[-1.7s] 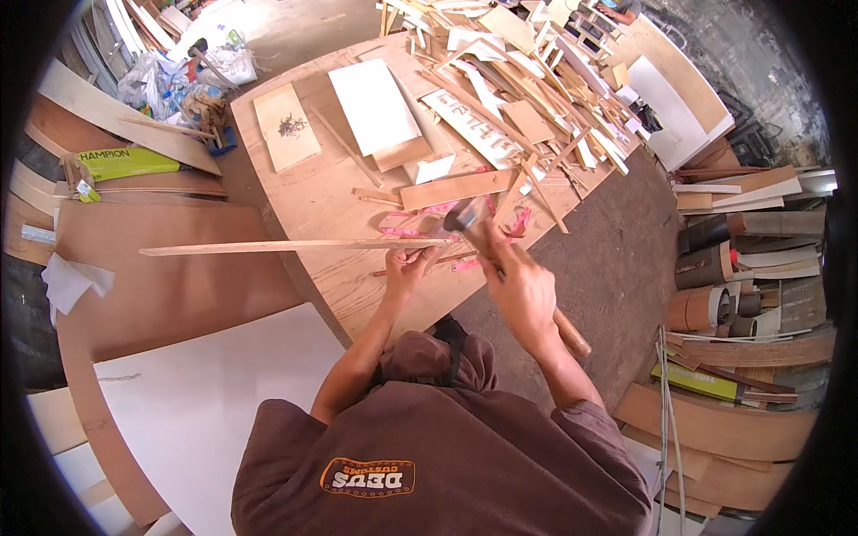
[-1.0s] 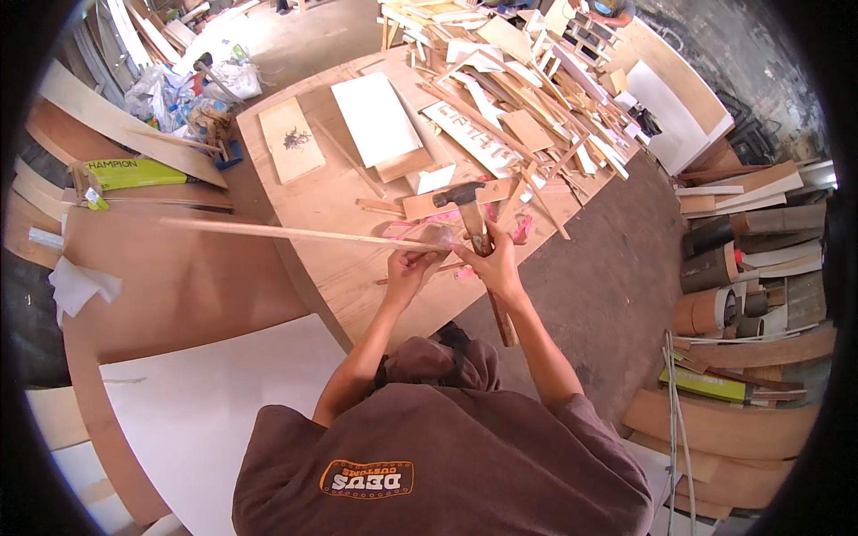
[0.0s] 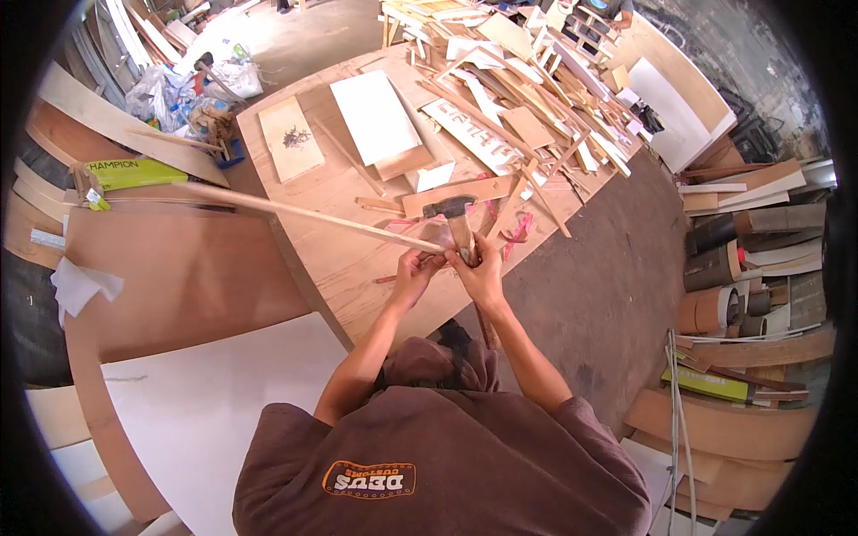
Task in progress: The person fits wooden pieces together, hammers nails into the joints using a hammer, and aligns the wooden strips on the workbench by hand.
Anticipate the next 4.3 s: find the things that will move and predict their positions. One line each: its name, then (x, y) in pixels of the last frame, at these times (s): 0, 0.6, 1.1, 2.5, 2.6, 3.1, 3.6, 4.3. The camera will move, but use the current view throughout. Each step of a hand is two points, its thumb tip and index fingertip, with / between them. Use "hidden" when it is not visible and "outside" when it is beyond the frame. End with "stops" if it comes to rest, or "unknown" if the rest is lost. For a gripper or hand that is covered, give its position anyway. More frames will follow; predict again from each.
hammer with wooden handle: (468, 251) (465, 256) (473, 263) (464, 278) (465, 277) (497, 266) (507, 274) (511, 268)
L-shaped joined wooden strips: (319, 217) (319, 209) (311, 240) (310, 240) (309, 240) (305, 239) (289, 224) (311, 243)
left hand: (442, 257)/(444, 243) (424, 244)/(418, 223) (421, 262)/(421, 251) (422, 277)/(420, 269) (422, 278)/(418, 270) (427, 275)/(424, 265) (425, 260)/(424, 248) (423, 236)/(419, 229)
right hand: (447, 253)/(459, 242) (444, 254)/(452, 248) (453, 257)/(459, 251) (443, 273)/(448, 256) (442, 275)/(448, 258) (477, 262)/(489, 241) (490, 271)/(501, 252) (505, 269)/(513, 256)

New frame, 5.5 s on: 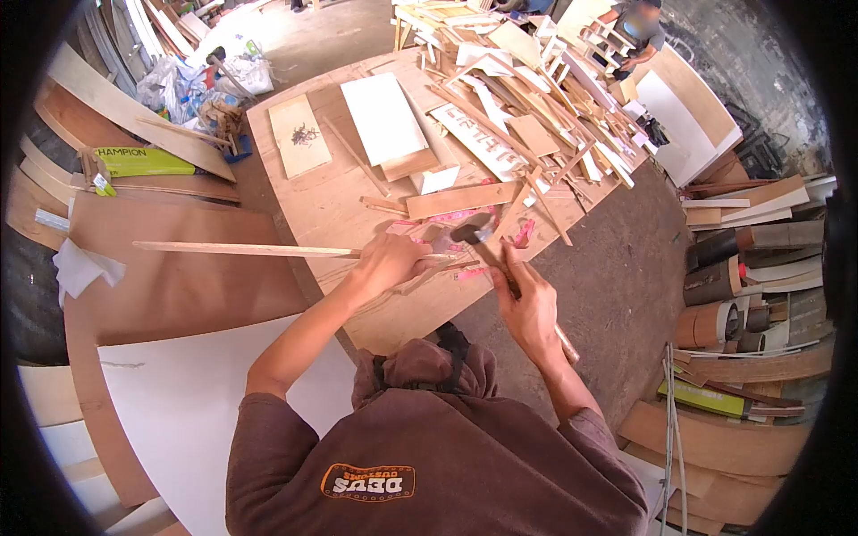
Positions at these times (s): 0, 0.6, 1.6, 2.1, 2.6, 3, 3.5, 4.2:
hammer with wooden handle: (507, 279) (499, 281) (495, 290) (501, 288) (509, 273) (491, 240) (452, 215) (423, 227)
L-shaped joined wooden strips: (302, 251) (296, 254) (293, 264) (296, 269) (294, 270) (327, 287) (367, 294) (399, 327)
left hand: (424, 269)/(426, 254) (426, 267)/(427, 251) (422, 271)/(423, 257) (427, 271)/(416, 264) (425, 270)/(416, 262) (406, 233)/(393, 239) (381, 229)/(390, 254) (385, 254)/(400, 272)
right hand: (496, 271)/(506, 241) (490, 274)/(501, 247) (487, 283)/(497, 259) (496, 283)/(508, 255) (498, 276)/(509, 247) (492, 245)/(502, 224) (447, 219)/(438, 194) (413, 232)/(402, 223)

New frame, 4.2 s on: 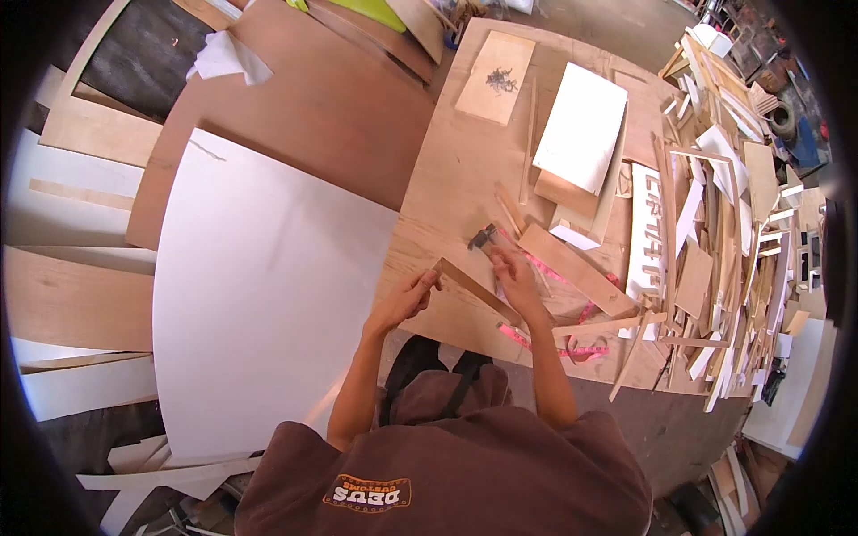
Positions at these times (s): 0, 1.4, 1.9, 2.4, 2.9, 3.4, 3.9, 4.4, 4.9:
L-shaped joined wooden strips: (382, 332) (281, 306) (246, 324) (254, 327) (256, 315) (247, 294) (260, 305) (300, 321) (348, 331)
left hand: (434, 269)/(437, 292) (315, 248)/(336, 212) (270, 281)/(302, 240) (284, 293)/(306, 262) (284, 270)/(304, 234) (259, 201)/(284, 173) (296, 210)/(311, 182) (352, 299)/(379, 273) (382, 331)/(389, 301)
right hand: (491, 266)/(495, 248) (344, 279)/(344, 248) (291, 295)/(276, 264) (302, 306)/(289, 279) (348, 325)/(360, 286) (408, 357)/(441, 347) (382, 385)/(406, 375) (374, 336)/(390, 317) (447, 350)/(467, 333)

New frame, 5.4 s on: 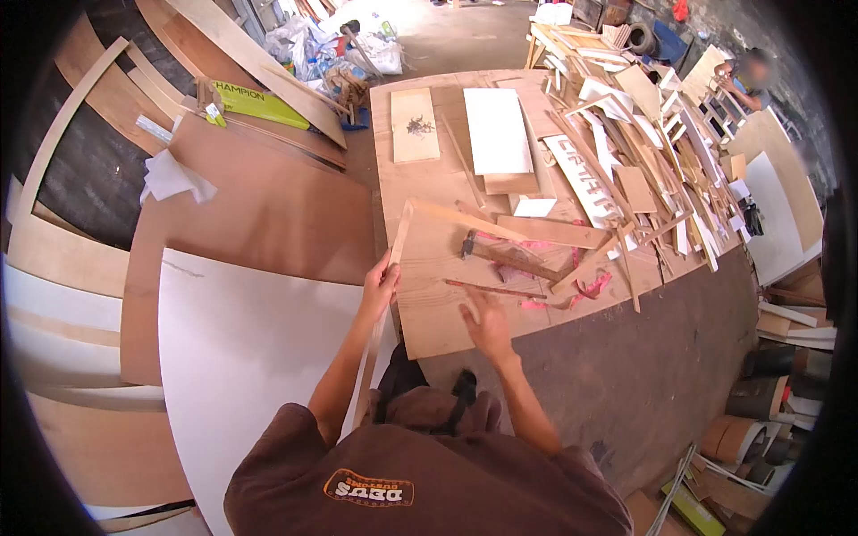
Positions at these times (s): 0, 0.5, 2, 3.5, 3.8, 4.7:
L-shaped joined wooden strips: (381, 311) (392, 251) (501, 319) (512, 337) (510, 330) (517, 327)
left hand: (398, 265)/(394, 245) (386, 169)/(390, 168) (425, 322)/(392, 299) (418, 352)/(413, 346) (423, 354)/(418, 344) (475, 331)/(472, 328)
right hand: (462, 307)/(469, 284) (377, 213)/(379, 213) (495, 316)/(494, 306) (507, 340)/(497, 330) (505, 331)/(500, 319) (542, 328)/(541, 315)

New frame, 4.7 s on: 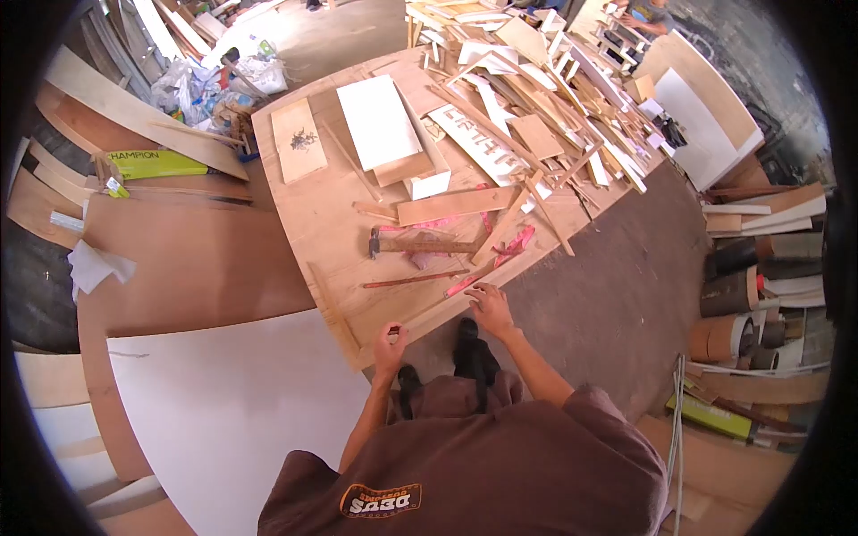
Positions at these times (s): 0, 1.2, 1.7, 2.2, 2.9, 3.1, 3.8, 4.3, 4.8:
flat wooden strip: (504, 221) (504, 221) (509, 226) (490, 219) (432, 274) (413, 299) (418, 325) (408, 332) (400, 332)
left hand: (404, 327)/(401, 325) (478, 229)/(466, 221) (490, 231)/(490, 220) (495, 202)/(484, 191) (402, 289)/(386, 284) (369, 329)/(351, 326) (359, 358)/(335, 356) (330, 371)/(327, 368) (331, 363)/(315, 360)
right hand: (471, 304)/(466, 291) (490, 200)/(480, 178) (506, 198)/(503, 184) (526, 190)/(523, 182) (485, 236)/(481, 219) (461, 270)/(458, 254) (467, 303)/(467, 284) (460, 309)/(466, 290) (468, 328)/(464, 315)

